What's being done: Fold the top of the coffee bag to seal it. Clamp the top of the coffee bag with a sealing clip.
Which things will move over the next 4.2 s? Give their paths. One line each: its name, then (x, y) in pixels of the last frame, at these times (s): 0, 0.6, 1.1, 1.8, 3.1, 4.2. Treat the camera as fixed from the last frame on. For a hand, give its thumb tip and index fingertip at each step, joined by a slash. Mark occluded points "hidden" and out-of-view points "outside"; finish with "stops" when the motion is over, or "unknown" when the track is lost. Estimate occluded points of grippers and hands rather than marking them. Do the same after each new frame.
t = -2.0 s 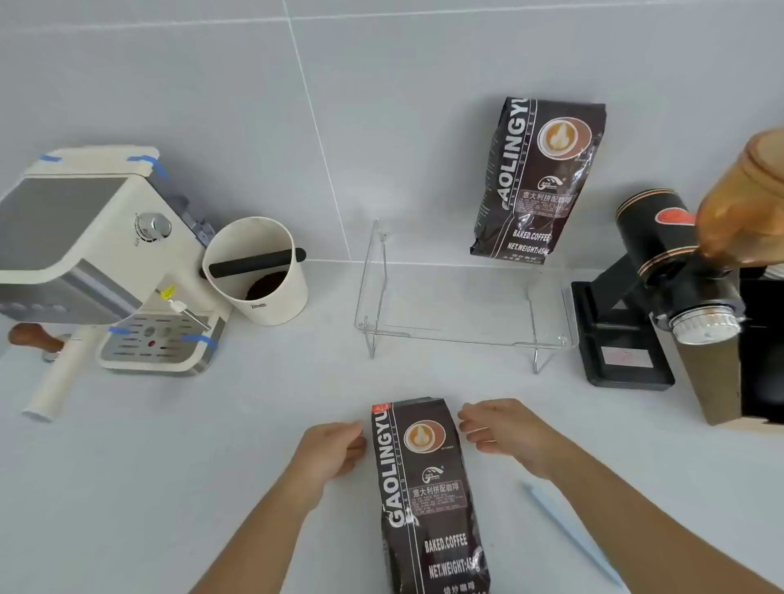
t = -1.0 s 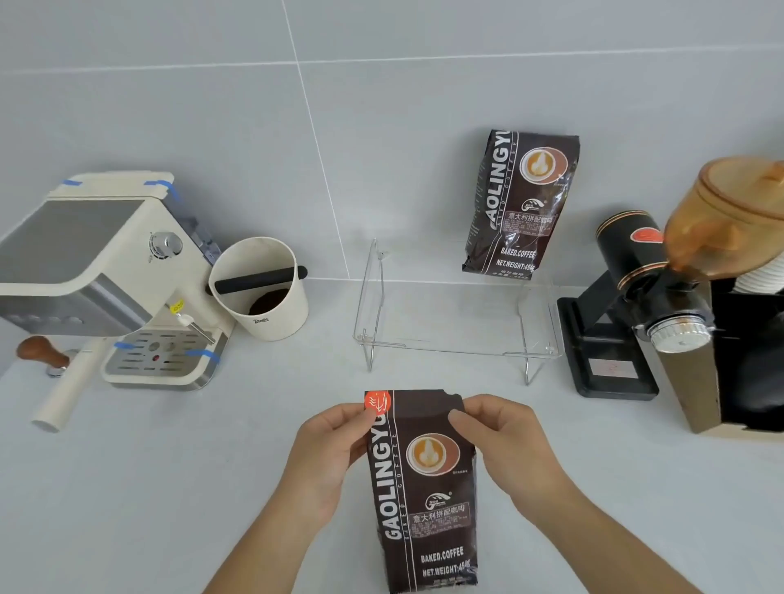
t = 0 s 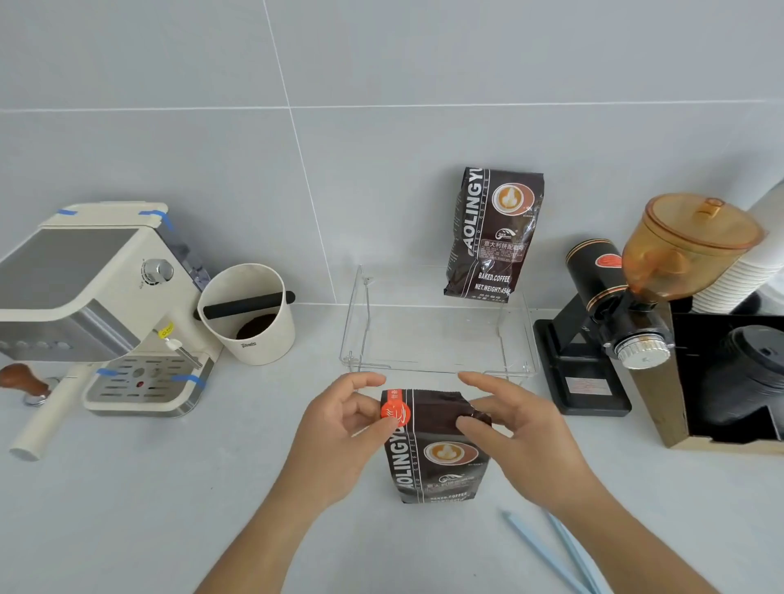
dark brown coffee bag: (435, 447) (434, 452) (438, 453) (436, 463) (440, 468) (445, 463)
light blue sealing clip: (560, 551) (560, 551) (560, 551) (560, 551) (560, 551) (577, 508)
left hand: (395, 418)/(388, 386) (401, 411)/(403, 408) (407, 444)/(411, 412) (402, 434)/(414, 418) (397, 432)/(408, 430) (397, 424)/(407, 417)
right hand: (456, 422)/(453, 382) (445, 411)/(445, 422) (444, 408)/(440, 409) (454, 436)/(447, 435) (583, 554)/(580, 554) (607, 515)/(608, 525)

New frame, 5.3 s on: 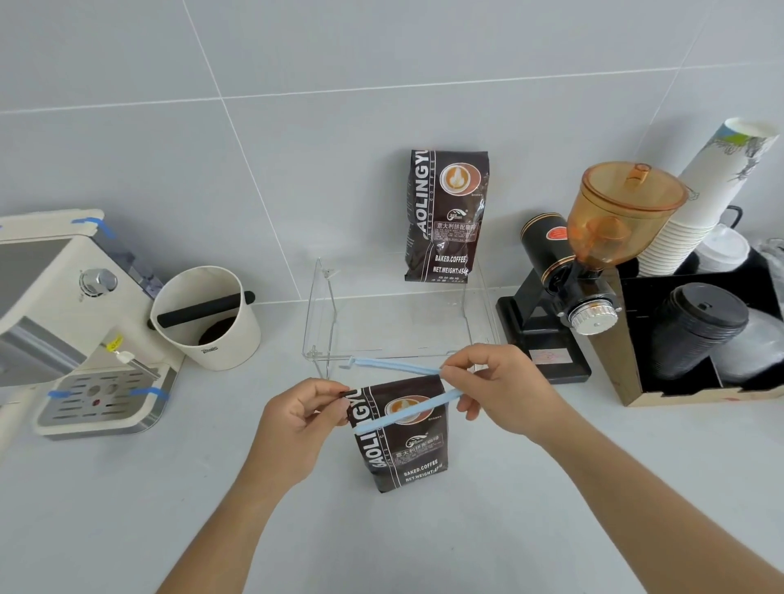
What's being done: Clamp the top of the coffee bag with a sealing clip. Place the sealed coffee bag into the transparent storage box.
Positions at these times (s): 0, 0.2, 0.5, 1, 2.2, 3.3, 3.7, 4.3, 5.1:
dark brown coffee bag: (402, 435) (403, 434) (403, 435) (400, 437) (401, 441) (401, 440) (401, 437) (392, 388) (355, 226)
light blue sealing clip: (408, 392) (403, 395) (401, 400) (397, 396) (395, 404) (391, 405) (394, 402) (384, 336) (340, 156)
left hand: (340, 403)/(350, 393) (341, 400)/(351, 394) (342, 402)/(350, 396) (342, 405)/(350, 398) (346, 419)/(351, 410) (361, 435)/(362, 407) (376, 468)/(371, 425) (361, 421)/(346, 370) (327, 243)/(320, 208)
right hand: (442, 371)/(440, 379) (440, 372)/(436, 385) (440, 409)/(427, 391) (430, 405)/(420, 385) (437, 405)/(430, 388) (436, 423)/(425, 390) (433, 451)/(427, 401) (424, 411)/(416, 375) (382, 245)/(375, 218)

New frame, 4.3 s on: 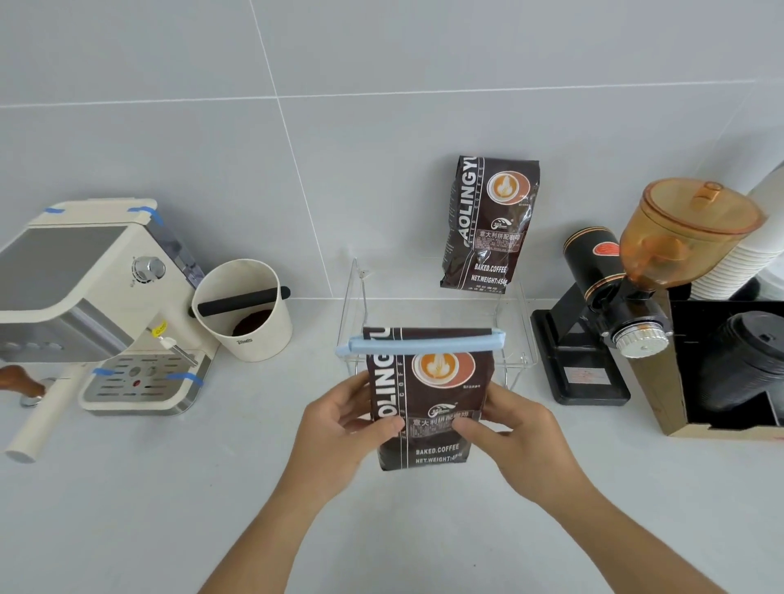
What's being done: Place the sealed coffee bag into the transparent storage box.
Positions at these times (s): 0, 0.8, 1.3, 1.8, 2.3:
dark brown coffee bag: (428, 398) (401, 232) (395, 227) stops
light blue sealing clip: (423, 344) (394, 163) (387, 176) (388, 173) (390, 164)
left hand: (396, 429)/(382, 375) (373, 247)/(368, 212) (373, 234)/(380, 215) (376, 235)/(382, 219) (379, 242)/(380, 216)
right hand: (459, 424)/(453, 387) (428, 253)/(422, 224) (416, 243)/(408, 217) (416, 239)/(411, 216) (415, 233)/(411, 209)

